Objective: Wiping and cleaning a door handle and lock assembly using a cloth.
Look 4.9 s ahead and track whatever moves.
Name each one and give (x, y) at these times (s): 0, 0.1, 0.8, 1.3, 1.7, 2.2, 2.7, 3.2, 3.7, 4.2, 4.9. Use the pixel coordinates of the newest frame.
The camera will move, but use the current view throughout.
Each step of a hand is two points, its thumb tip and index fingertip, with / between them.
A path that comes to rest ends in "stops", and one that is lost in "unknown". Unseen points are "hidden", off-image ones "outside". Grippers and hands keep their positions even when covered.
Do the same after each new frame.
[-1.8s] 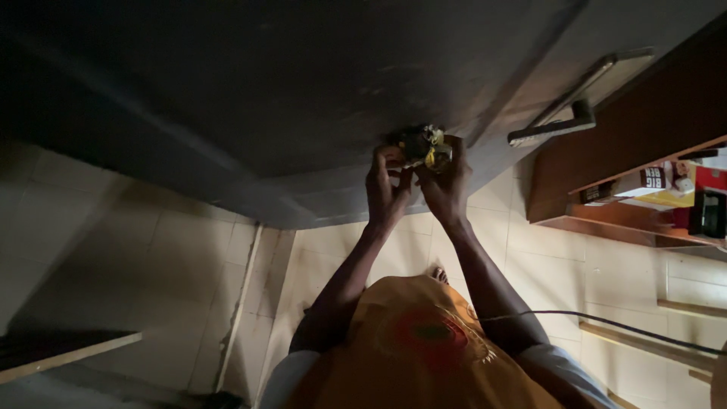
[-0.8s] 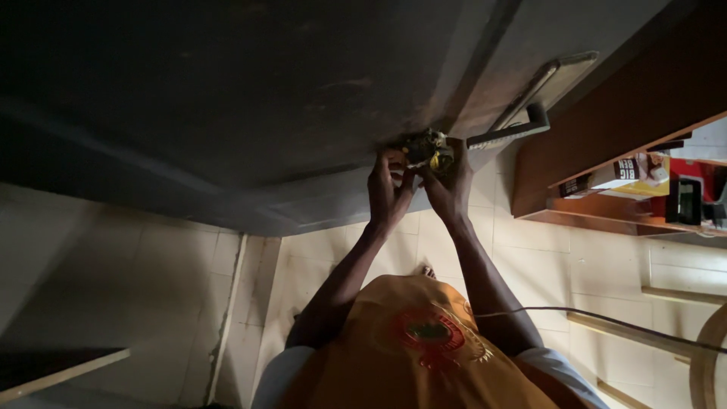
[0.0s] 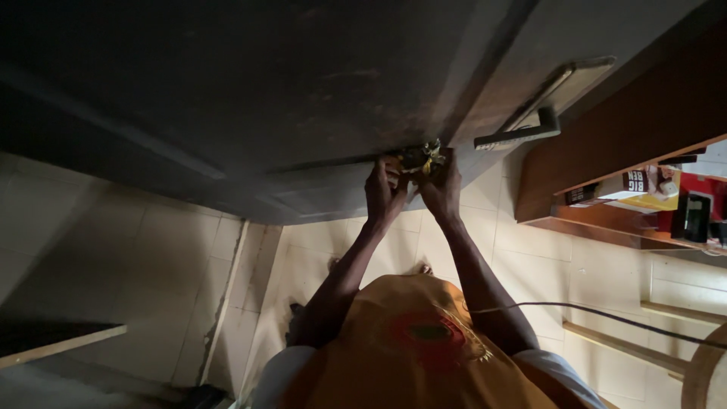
yellow and dark green patterned cloth: (419, 160) (419, 160) (389, 162) (384, 150) (388, 134) (376, 129) (372, 133) (369, 140) (369, 145) (366, 148) (362, 156)
left hand: (408, 175)/(397, 160) (404, 174)/(394, 160) (375, 177)/(366, 161) (365, 164)/(355, 153) (372, 158)/(356, 135) (360, 161)/(340, 123) (355, 162)/(341, 126) (355, 165)/(339, 133) (353, 169)/(340, 138) (352, 168)/(339, 141) (353, 173)/(340, 149)
right hand: (414, 170)/(434, 147) (411, 172)/(432, 150) (382, 176)/(405, 148) (374, 171)/(393, 145) (381, 159)/(406, 127) (379, 152)/(399, 122) (376, 155)/(394, 128) (371, 160)/(388, 135) (372, 163)/(386, 138) (367, 166)/(382, 142) (362, 170)/(378, 145)

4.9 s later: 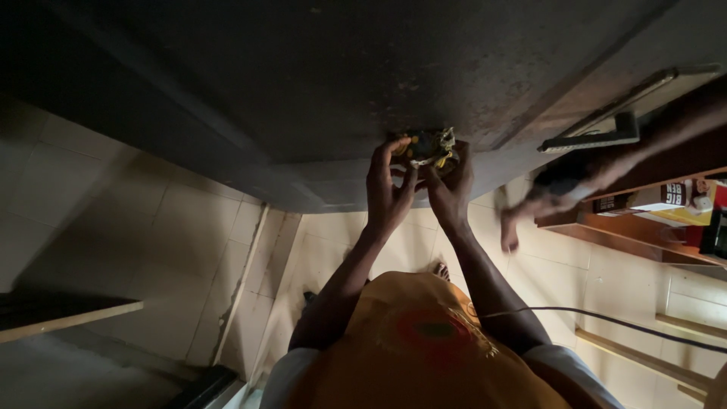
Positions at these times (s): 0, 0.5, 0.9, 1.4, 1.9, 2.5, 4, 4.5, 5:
yellow and dark green patterned cloth: (426, 148) (423, 154) (424, 157) (426, 159) (444, 154) (466, 149) (458, 128) (436, 123) (386, 118)
left hand: (415, 165)/(404, 139) (413, 167)/(403, 144) (413, 168)/(404, 151) (416, 169)/(404, 154) (434, 168)/(424, 149) (450, 165)/(438, 145) (416, 149)/(410, 131) (406, 149)/(392, 127) (357, 143)/(343, 124)
right hand: (424, 162)/(443, 138) (418, 166)/(436, 149) (423, 167)/(435, 149) (424, 170)/(438, 153) (442, 167)/(457, 151) (460, 174)/(479, 144) (448, 152)/(490, 114) (425, 147)/(468, 112) (383, 146)/(396, 110)

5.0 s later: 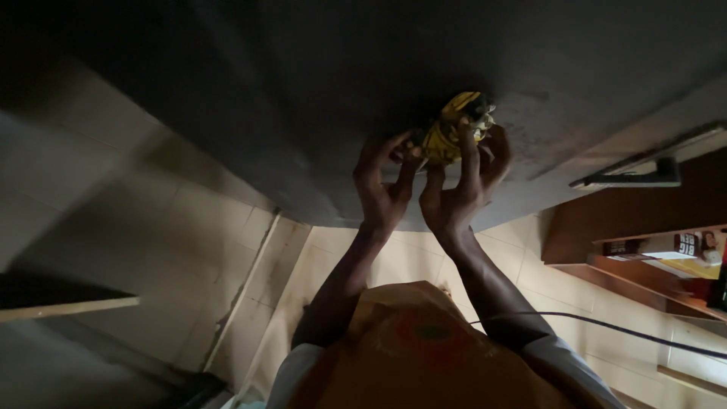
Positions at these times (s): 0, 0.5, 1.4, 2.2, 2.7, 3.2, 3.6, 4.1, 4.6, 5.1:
yellow and dark green patterned cloth: (451, 130) (416, 122) (508, 134) (483, 168) (451, 174) (432, 175) (424, 170) (422, 165) (433, 146) (446, 126)
left hand: (417, 151)/(408, 131) (385, 153)/(377, 135) (467, 172)/(472, 138) (451, 178)/(450, 163) (417, 183)/(425, 164) (400, 178)/(405, 163) (390, 177)/(394, 161) (383, 173)/(389, 152) (396, 157)/(392, 135) (407, 139)/(397, 118)
right hand: (442, 157)/(467, 123) (393, 143)/(416, 118) (492, 142)/(528, 128) (479, 170)/(502, 163) (451, 170)/(463, 171) (430, 170)/(448, 168) (421, 165)/(437, 163) (417, 161)/(435, 158) (430, 146)/(451, 141) (427, 145)/(476, 117)

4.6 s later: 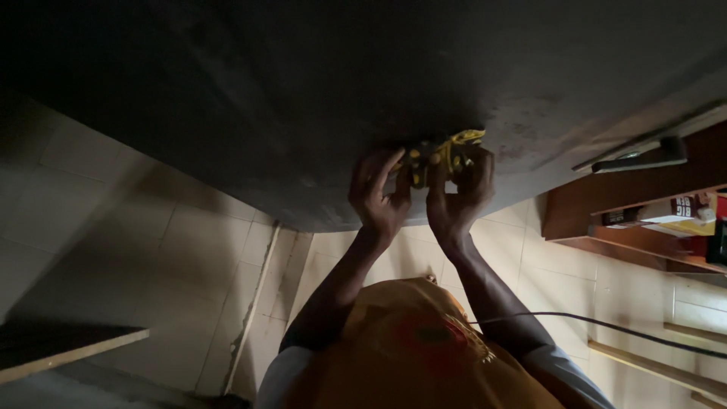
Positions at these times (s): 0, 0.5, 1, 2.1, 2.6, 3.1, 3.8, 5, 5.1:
yellow and dark green patterned cloth: (441, 156) (456, 138) (482, 124) (519, 125) (476, 124) (444, 124) (423, 133) (438, 145) (439, 145)
left hand: (404, 169)/(399, 150) (417, 154)/(406, 136) (432, 145)/(426, 126) (470, 146)/(475, 121) (426, 149)/(421, 123) (400, 151)/(392, 125) (389, 165)/(373, 142) (422, 183)/(394, 148) (422, 183)/(395, 149)
right hand: (437, 156)/(458, 148) (438, 158)/(486, 126) (455, 145)/(514, 113) (491, 140)/(551, 111) (448, 143)/(506, 108) (419, 144)/(467, 106) (407, 154)/(439, 112) (424, 163)/(457, 127) (425, 166)/(458, 128)

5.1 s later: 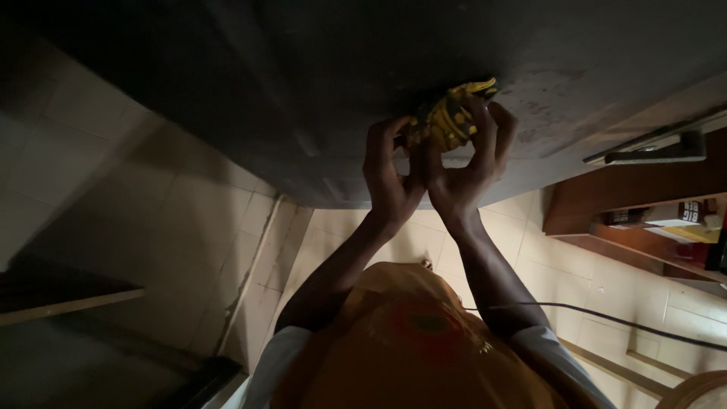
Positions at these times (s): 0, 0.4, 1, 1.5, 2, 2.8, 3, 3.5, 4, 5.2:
yellow and dark green patterned cloth: (450, 116) (435, 114) (428, 121) (442, 125) (458, 130) (440, 135) (429, 135) (405, 132) (419, 137) (457, 148)
left hand: (429, 156)/(404, 118) (425, 153)/(397, 120) (418, 156)/(392, 128) (430, 157)/(407, 129) (442, 160)/(424, 131) (423, 165)/(407, 136) (413, 161)/(397, 137) (402, 160)/(379, 137) (413, 161)/(393, 141) (446, 170)/(431, 145)
right hand: (433, 138)/(472, 98) (418, 135)/(448, 96) (412, 143)/(436, 111) (427, 142)/(454, 111) (443, 148)/(475, 114) (424, 151)/(454, 124) (412, 150)/(439, 122) (394, 152)/(408, 122) (410, 156)/(427, 129) (440, 161)/(472, 138)

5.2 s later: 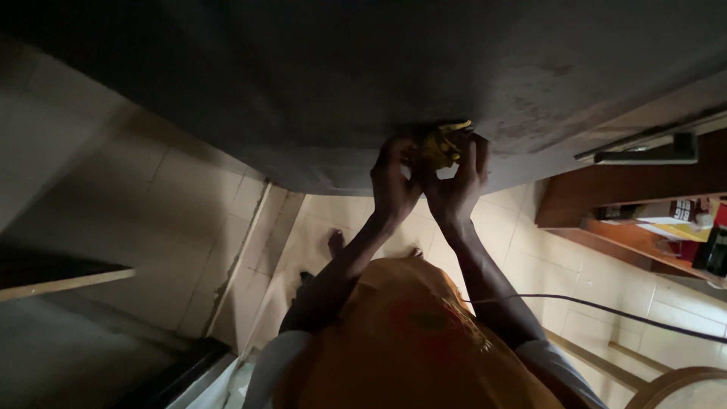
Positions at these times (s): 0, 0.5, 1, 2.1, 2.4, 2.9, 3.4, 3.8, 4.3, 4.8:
yellow and dark green patterned cloth: (440, 144) (407, 144) (390, 141) (425, 150) (400, 149) (378, 145) (381, 123) (390, 111) (390, 99) (372, 91)
left hand: (428, 166)/(413, 140) (395, 163)/(378, 143) (383, 160)/(369, 143) (405, 162)/(398, 147) (382, 164)/(371, 145) (361, 156)/(352, 143) (354, 138)/(338, 123) (358, 134)/(342, 108) (352, 121)/(334, 94) (348, 130)/(327, 102)
right hand: (420, 157)/(454, 135) (392, 157)/(414, 133) (378, 161)/(394, 135) (417, 160)/(435, 143) (393, 161)/(409, 144) (368, 157)/(380, 137) (366, 136)/(389, 116) (378, 121)/(427, 91) (386, 105)/(435, 68) (369, 106)/(392, 62)

